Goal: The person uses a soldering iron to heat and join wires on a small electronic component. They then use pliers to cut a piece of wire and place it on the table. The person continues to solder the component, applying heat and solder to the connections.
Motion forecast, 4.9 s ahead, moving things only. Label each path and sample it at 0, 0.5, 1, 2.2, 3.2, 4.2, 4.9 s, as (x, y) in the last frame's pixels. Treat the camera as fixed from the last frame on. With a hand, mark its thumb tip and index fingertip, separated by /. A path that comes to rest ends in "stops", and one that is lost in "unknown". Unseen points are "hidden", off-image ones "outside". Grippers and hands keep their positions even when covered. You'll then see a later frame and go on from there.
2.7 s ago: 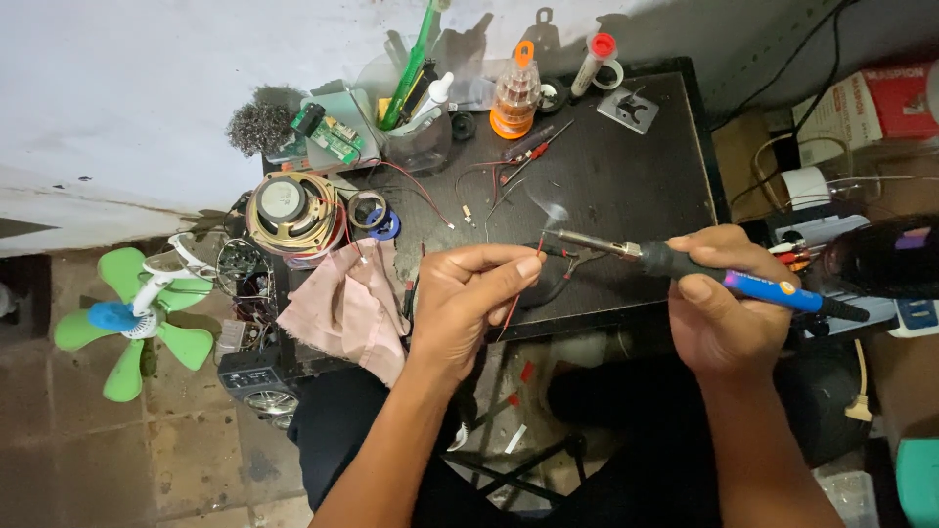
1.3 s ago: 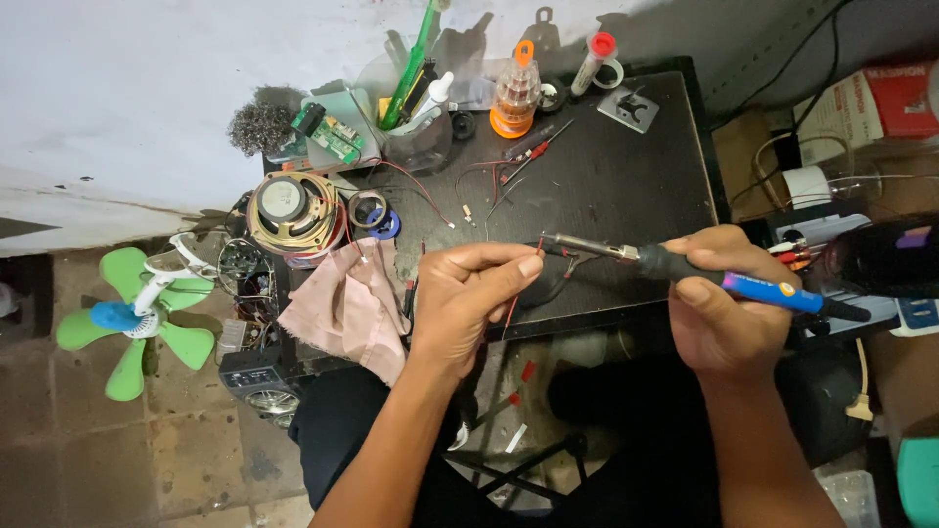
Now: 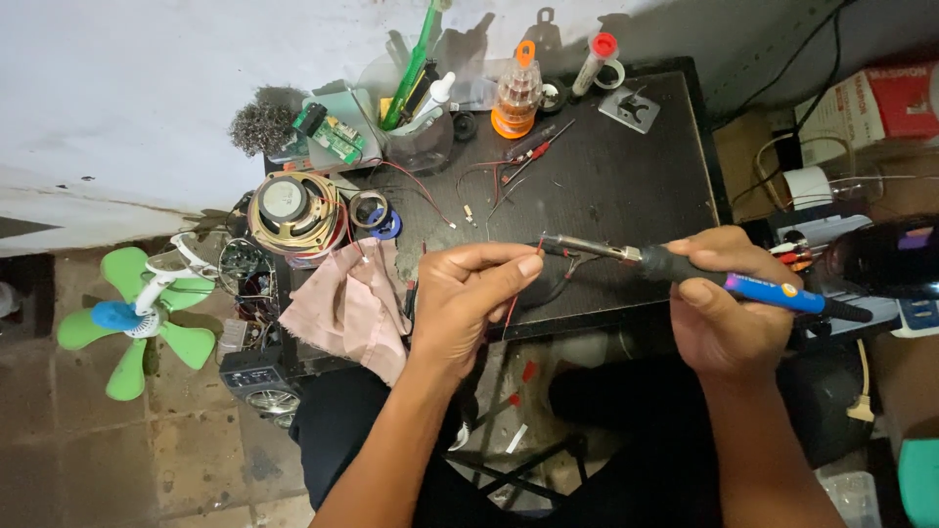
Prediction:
blue and black soldering iron: (694, 271) (699, 270) (696, 269) (693, 268) (699, 268) (693, 268) (784, 217)
short red wire: (522, 283) (522, 280) (526, 279) (526, 281) (524, 281) (524, 280) (550, 241)
left hand: (534, 264)/(539, 259) (531, 263)/(540, 255) (531, 262)/(542, 253) (528, 260)/(545, 256) (528, 262)/(542, 256) (527, 261)/(543, 254) (543, 243)/(549, 235)
right hand: (686, 291)/(699, 263) (693, 288)/(709, 259) (690, 290)/(705, 262) (687, 288)/(699, 260) (692, 287)/(707, 259) (685, 287)/(698, 259) (797, 220)/(807, 203)

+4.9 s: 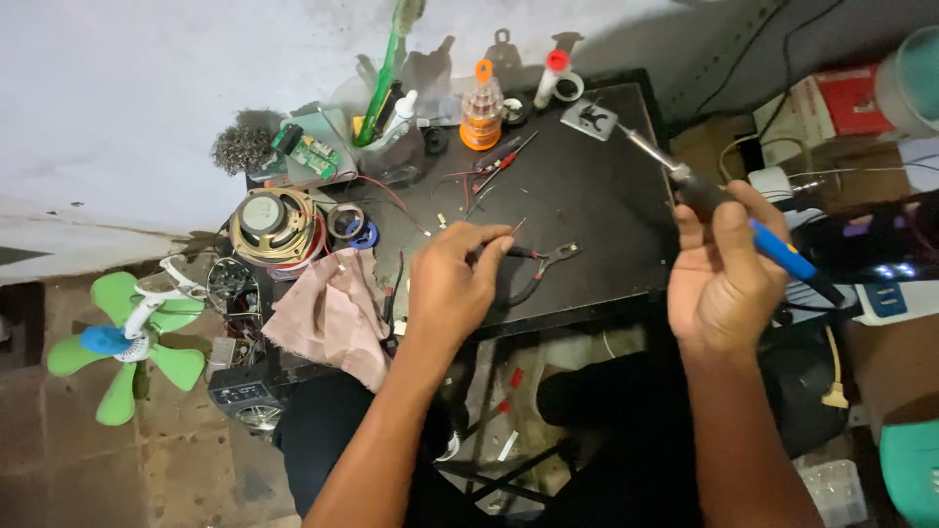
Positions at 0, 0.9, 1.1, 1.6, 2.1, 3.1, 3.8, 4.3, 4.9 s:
blue and black soldering iron: (716, 205) (764, 198) (758, 199) (762, 202) (773, 199) (707, 182) (668, 194) stops
short red wire: (509, 238) hidden hidden (556, 186) stops
left hand: (504, 241)/(510, 233) (572, 211)/(557, 219) (554, 210)/(567, 211) (568, 239)/(563, 234) (566, 236)/(560, 248) (555, 277)/(552, 245) (551, 268)/(550, 249) stops
right hand: (726, 207)/(736, 191) (824, 183)/(759, 176) (813, 184)/(756, 186) (820, 189)/(765, 190) (832, 187)/(771, 187) (715, 161)/(696, 177) (666, 175)/(657, 187) stops

